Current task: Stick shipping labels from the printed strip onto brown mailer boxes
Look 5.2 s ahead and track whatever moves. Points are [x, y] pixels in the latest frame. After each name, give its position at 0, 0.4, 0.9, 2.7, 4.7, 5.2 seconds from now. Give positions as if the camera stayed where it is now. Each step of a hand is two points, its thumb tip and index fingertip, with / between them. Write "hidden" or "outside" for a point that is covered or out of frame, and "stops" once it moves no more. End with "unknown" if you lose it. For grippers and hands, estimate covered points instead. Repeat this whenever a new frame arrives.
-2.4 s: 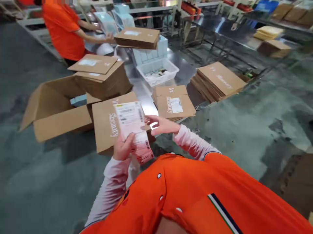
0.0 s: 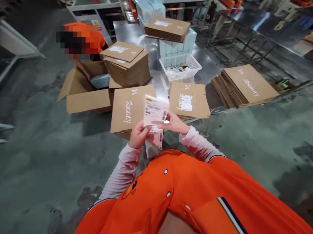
strip of shipping labels: [155, 118] [146, 133] [139, 132] [145, 139] [143, 107] [150, 133]
flat brown mailer box: hidden hidden hidden [127, 116] [191, 99] [179, 104]
left hand: [151, 124]/[149, 119] [142, 126]/[142, 126] [139, 133]/[139, 132] [143, 132]/[145, 132] [144, 115]/[144, 113] [146, 130]/[148, 135]
right hand: [159, 124]/[157, 111] [143, 123]/[144, 121] [132, 105]/[134, 103] unknown

